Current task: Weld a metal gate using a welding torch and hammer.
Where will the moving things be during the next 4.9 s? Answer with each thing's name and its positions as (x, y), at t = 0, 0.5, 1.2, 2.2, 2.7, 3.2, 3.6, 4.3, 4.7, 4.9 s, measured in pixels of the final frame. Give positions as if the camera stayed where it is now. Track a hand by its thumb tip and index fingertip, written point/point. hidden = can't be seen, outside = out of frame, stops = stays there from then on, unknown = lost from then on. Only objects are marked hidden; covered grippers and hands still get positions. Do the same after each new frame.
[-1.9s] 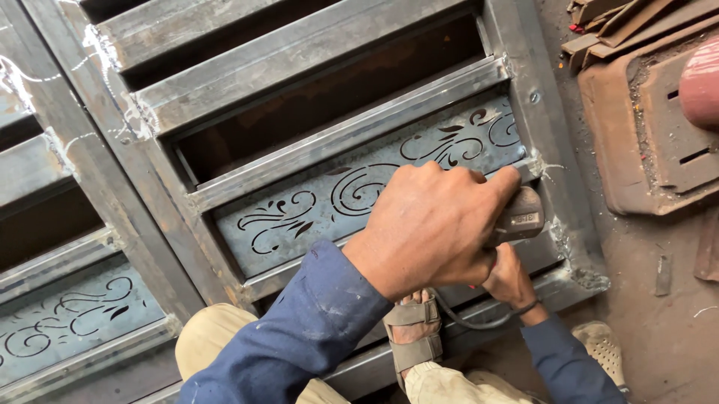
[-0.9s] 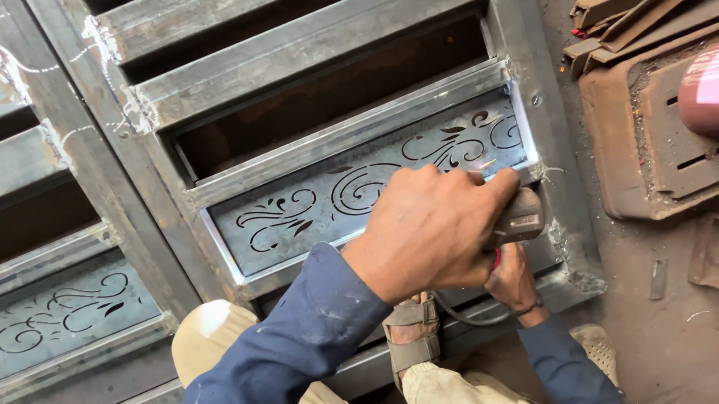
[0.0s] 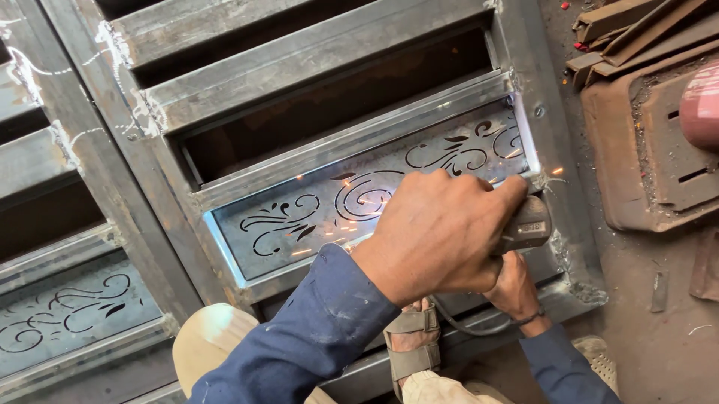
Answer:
wooden-handled hammer: (522, 221) (522, 219) (523, 216) (527, 214) (522, 215) (509, 213) (363, 262) (350, 260) (361, 254) (361, 255)
red welding electrode holder: hidden hidden hidden hidden hidden (506, 259) (478, 249) (411, 258) (416, 272) (418, 273)
left hand: (501, 257)/(498, 197) (509, 253)/(498, 199) (507, 248)/(503, 188) (504, 247)/(500, 195) (497, 234)/(496, 194) (493, 239)/(491, 184) (359, 300)/(361, 230) (351, 298)/(336, 247) (358, 295)/(341, 244) (360, 296)/(340, 245)
right hand: (472, 273)/(491, 251) (470, 272)/(484, 247) (470, 273)/(484, 256) (460, 273)/(470, 251) (459, 274)/(469, 254) (468, 259)/(486, 230) (466, 261)/(487, 228) (394, 278)/(409, 240) (395, 282)/(400, 252) (396, 281)/(401, 250)

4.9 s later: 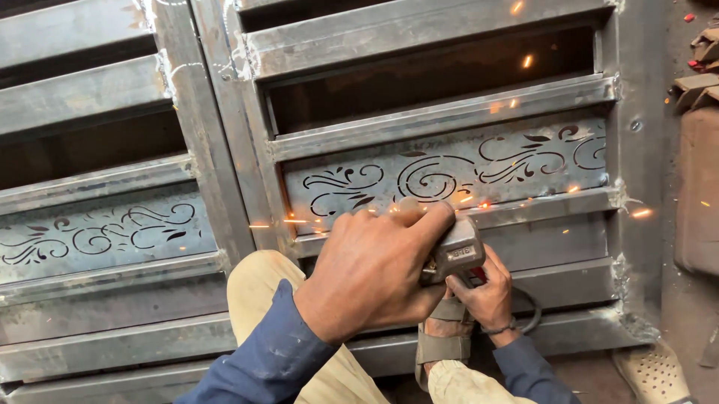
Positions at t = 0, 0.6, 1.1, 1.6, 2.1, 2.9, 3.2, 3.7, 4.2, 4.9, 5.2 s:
wooden-handled hammer: (453, 244) (456, 245) (456, 244) (454, 244) (456, 244) (456, 242) (455, 243) (367, 240) (288, 259) (316, 239) (315, 238)
red welding electrode holder: (476, 274) (479, 272) (475, 274) (475, 273) (475, 273) (477, 271) (483, 265) (485, 256) (416, 244) (377, 245) (375, 248)
short welding electrode: hidden hidden hidden hidden hidden hidden hidden (453, 202) (366, 218) hidden hidden
left hand: (439, 284)/(433, 227) (436, 281)/(437, 223) (441, 285)/(437, 222) (440, 287)/(435, 223) (437, 282)/(438, 222) (437, 283)/(438, 222) (439, 285)/(434, 221) (366, 275)/(360, 224) (286, 298)/(273, 243) (314, 269)/(300, 224) (315, 265)/(302, 221)
right hand: (450, 275)/(464, 246) (452, 273)/(462, 251) (450, 272)/(460, 250) (449, 273)/(459, 248) (449, 273)/(459, 250) (450, 272)/(461, 248) (455, 266)/(471, 240) (503, 243)/(478, 242) (413, 249)/(413, 230) (361, 264)/(381, 221) (359, 265)/(380, 219)

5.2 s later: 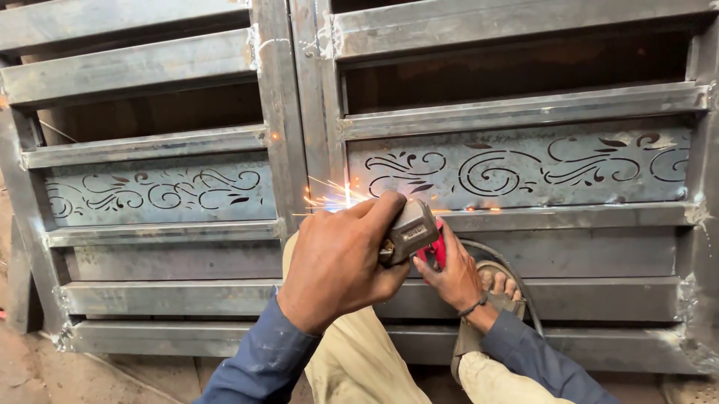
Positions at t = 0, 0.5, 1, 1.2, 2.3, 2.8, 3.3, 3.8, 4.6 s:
wooden-handled hammer: (409, 229) (411, 233) (410, 233) (410, 232) (411, 232) (412, 231) (411, 232) (411, 231) (331, 237)
left hand: (404, 257)/(398, 210) (402, 258)/(398, 215) (402, 258)/(394, 215) (401, 257)/(397, 215) (403, 258)/(396, 217) (406, 256)/(396, 215) (402, 257)/(396, 216) (406, 255)/(395, 215) (334, 260)/(324, 220)

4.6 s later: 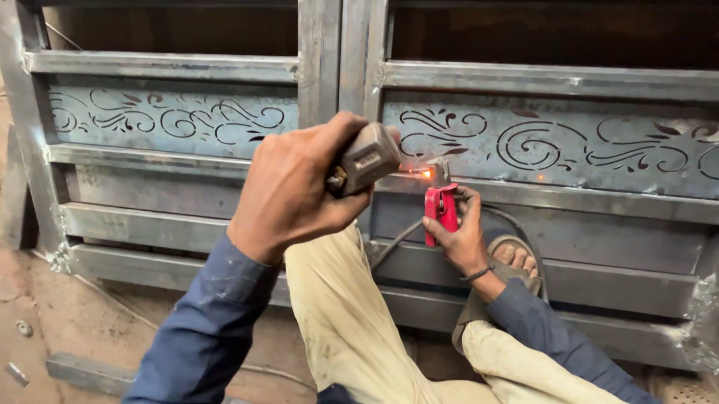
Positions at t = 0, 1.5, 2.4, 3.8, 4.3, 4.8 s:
wooden-handled hammer: (368, 155) (410, 113) (424, 80) (430, 78) (433, 78) (393, 187)
red welding electrode holder: (439, 206) (399, 209) (391, 200) (399, 198) (407, 201) (654, 63)
short welding electrode: (417, 173) hidden hidden hidden hidden (602, 43)
left hand: (368, 182)/(365, 134) (394, 142)/(388, 95) (407, 113)/(399, 71) (414, 109)/(406, 68) (415, 107)/(406, 66) (394, 220)/(391, 160)
right hand: (425, 219)/(454, 190) (380, 216)/(406, 178) (379, 215)/(399, 182) (385, 213)/(403, 181) (399, 221)/(411, 184) (628, 114)/(654, 74)

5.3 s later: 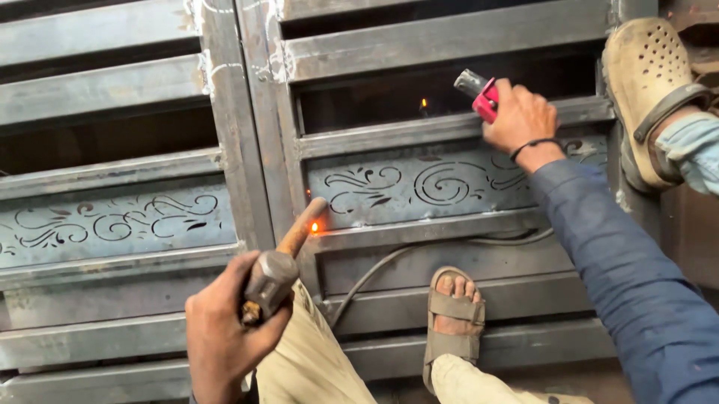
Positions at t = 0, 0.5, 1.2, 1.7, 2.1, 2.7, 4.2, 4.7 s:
wooden-handled hammer: (283, 256) (357, 299) (298, 218) (316, 205) (256, 278) (383, 195) (406, 270) (437, 266)
red welding electrode holder: (484, 98) (497, 80) stops
left hand: (289, 296)/(264, 257) (363, 341)/(339, 270) (198, 269)/(184, 247) (198, 268)/(198, 237) (209, 265)/(213, 228) (221, 260)/(225, 221) (354, 270)/(333, 248) (371, 252)/(361, 225)
right hand: (486, 118)/(500, 93) (378, 318)/(371, 283) (278, 222)/(287, 221) (300, 207)/(308, 211) (237, 237)/(258, 241) (302, 178)/(317, 186) (438, 282)/(437, 262) outside/(698, 275)

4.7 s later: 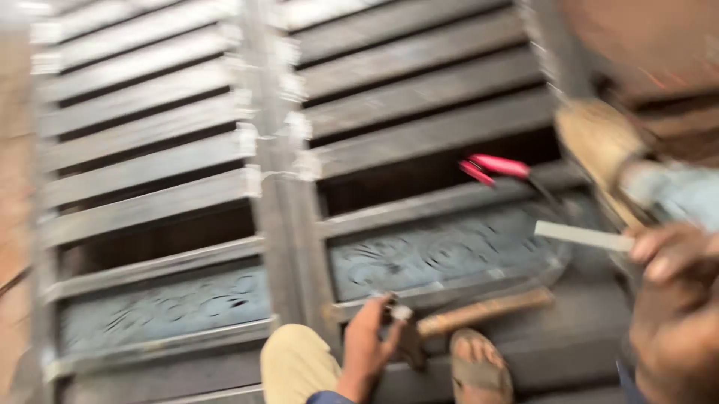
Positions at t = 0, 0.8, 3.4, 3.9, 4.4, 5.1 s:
wooden-handled hammer: (466, 316) (466, 316) (442, 333) (377, 370) (301, 319) (305, 280)
red welding electrode holder: (492, 167) (462, 185) hidden (655, 327) (613, 327) (518, 325)
long welding electrode: (584, 236) (378, 275) hidden (528, 226) (495, 265) (424, 275)
left hand: (401, 321)/(390, 297) (373, 307)/(374, 294) (416, 370)/(430, 353) outside/(372, 375) (306, 352)/(296, 294) (314, 302)/(299, 260)
right hand: (675, 290)/(646, 278) (452, 196)/(477, 177) unknown

